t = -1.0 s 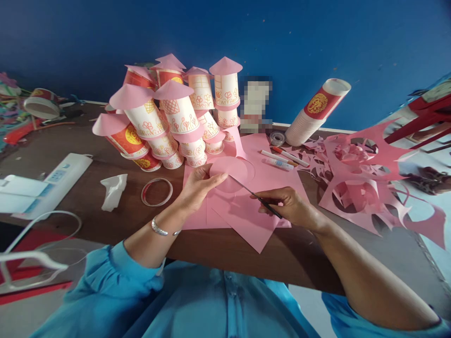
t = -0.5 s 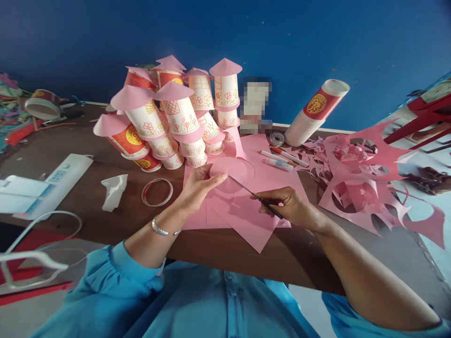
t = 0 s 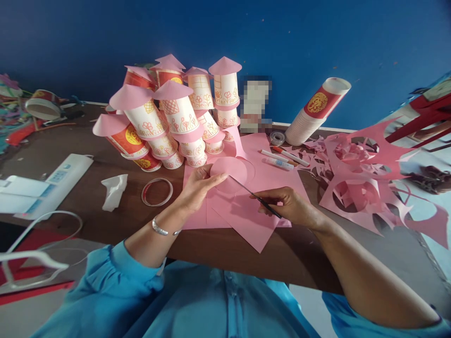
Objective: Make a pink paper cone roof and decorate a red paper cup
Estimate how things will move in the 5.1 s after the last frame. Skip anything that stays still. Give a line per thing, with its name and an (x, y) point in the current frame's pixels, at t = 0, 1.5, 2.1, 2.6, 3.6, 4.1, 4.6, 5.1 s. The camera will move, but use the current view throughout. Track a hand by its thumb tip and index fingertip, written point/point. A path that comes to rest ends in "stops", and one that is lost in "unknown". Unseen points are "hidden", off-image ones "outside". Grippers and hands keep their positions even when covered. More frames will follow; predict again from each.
black-handled scissors: (262, 200) (263, 201) (279, 186) (286, 188) (301, 192) stops
pink paper circle: (229, 174) (228, 176) (227, 177) (236, 181) (243, 180) (245, 185) (244, 177) (244, 177)
white glue stick: (280, 164) (280, 164) (280, 164) (280, 164) (278, 161) (232, 238) hidden hidden
left hand: (230, 174)/(229, 174) (227, 173)/(223, 179) (228, 175)/(225, 175) (236, 187)/(233, 179) (241, 198)/(243, 200) (239, 194)/(243, 182) (235, 191)/(240, 190) (236, 189)/(238, 192)
right hand: (256, 206)/(247, 198) (256, 206)/(247, 198) (285, 193)/(279, 182) unknown

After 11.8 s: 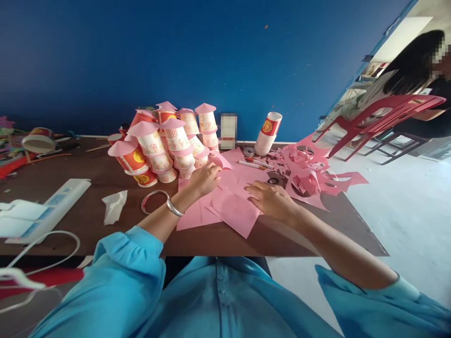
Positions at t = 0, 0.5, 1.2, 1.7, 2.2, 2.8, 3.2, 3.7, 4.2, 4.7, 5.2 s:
pink paper circle: (230, 184) (230, 184) (230, 184) (230, 184) (223, 186) (221, 191) (230, 204) (230, 204) (225, 202) (226, 201) (225, 183)
curved pink paper scrap: (223, 161) (228, 162) (223, 172) (225, 179) hidden hidden hidden hidden hidden hidden hidden
left hand: (217, 178)/(220, 174) (220, 163)/(222, 167) (205, 176)/(209, 180) (197, 184)/(201, 188) (219, 193)/(226, 188) (215, 193)/(221, 187) (223, 219)/(227, 201) (222, 208)/(220, 188) (222, 217)/(220, 197) (227, 207)/(222, 199) (218, 181)/(219, 173)
right hand: (250, 200)/(243, 197) (252, 170)/(249, 170) (246, 184)/(244, 183) (242, 190)/(241, 189) (250, 180)/(248, 180) (246, 193)/(245, 193) (236, 212)/(238, 202) (236, 201)/(238, 200) (230, 210)/(228, 198) (230, 208)/(230, 200) (269, 180)/(264, 180)

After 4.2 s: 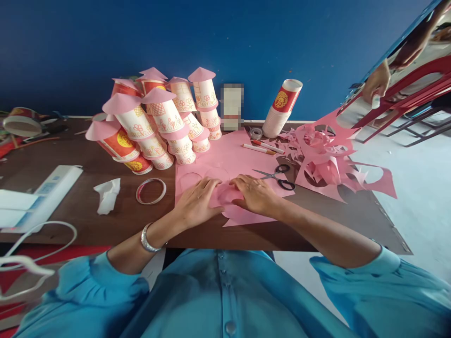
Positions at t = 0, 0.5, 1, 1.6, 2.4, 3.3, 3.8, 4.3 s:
pink paper circle: (226, 193) (227, 192) (226, 170) (220, 170) stops
white glue stick: (376, 101) (376, 101) hidden hidden (230, 161) (221, 167) (223, 170) (223, 171)
left hand: (223, 208)/(221, 186) (228, 198)/(223, 189) (218, 169)/(220, 159) (214, 169)/(217, 164) (222, 171)/(218, 169) (229, 178)/(220, 178) (232, 181)/(222, 178) (231, 181)/(223, 179)
right hand: (232, 200)/(230, 187) (232, 198)/(232, 189) (278, 168)/(272, 168) (286, 144)/(282, 140) (234, 175)/(232, 175) (235, 173)/(235, 186) (237, 171)/(239, 193) (238, 172)/(237, 195)

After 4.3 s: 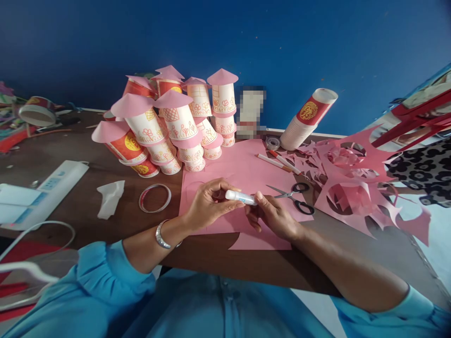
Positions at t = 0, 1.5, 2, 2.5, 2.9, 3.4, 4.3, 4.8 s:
pink paper circle: (231, 182) (231, 182) (232, 180) (237, 176) (254, 197) (249, 197) (240, 204) (242, 204)
white glue stick: (242, 197) (281, 174) (278, 178) (279, 177) (281, 174) (277, 177) (245, 194) (250, 189)
glue stick cap: (230, 194) hidden hidden (219, 195) hidden hidden hidden hidden
pink paper sheet with cut edge: (258, 228) (258, 228) (258, 228) (270, 227) (268, 231) stops
left hand: (246, 203)/(235, 198) (232, 191)/(229, 177) (237, 191)/(236, 171) (236, 181)/(234, 168) (246, 204)/(247, 181) (233, 204)/(237, 191) (235, 210)/(236, 208) (234, 212)/(237, 207)
right hand: (255, 193)/(249, 216) (294, 162)/(280, 170) (288, 165)/(275, 173) (289, 165)/(276, 172) (295, 162)/(280, 170) (285, 168)/(275, 173) (238, 196)/(244, 197) (243, 191)/(249, 192)

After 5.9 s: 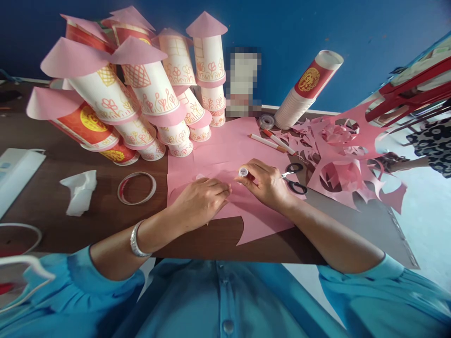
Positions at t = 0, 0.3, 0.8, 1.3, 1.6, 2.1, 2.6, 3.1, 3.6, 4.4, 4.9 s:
white glue stick: (242, 174) (246, 172) (264, 163) (241, 175) (247, 171) (251, 172) (245, 169) (272, 152) (250, 174) (241, 176) (249, 167)
left hand: (226, 197)/(230, 193) (226, 197)/(231, 192) (226, 196)/(230, 192) (226, 196)/(230, 191) (227, 196)/(231, 190) (227, 196)/(230, 193) (227, 197)/(230, 191) (227, 190)/(228, 190) (247, 179)/(248, 175) (238, 179)/(236, 177) (225, 186)/(221, 162)
right hand: (235, 177)/(241, 178) (239, 174)/(244, 175) (251, 167)/(255, 168) (234, 176)/(241, 178) (239, 173)/(245, 174) (243, 172)/(247, 173) (237, 171)/(242, 173) (281, 152)/(274, 146) (268, 169)/(249, 169) (253, 179)/(250, 170) (262, 171)/(257, 162)

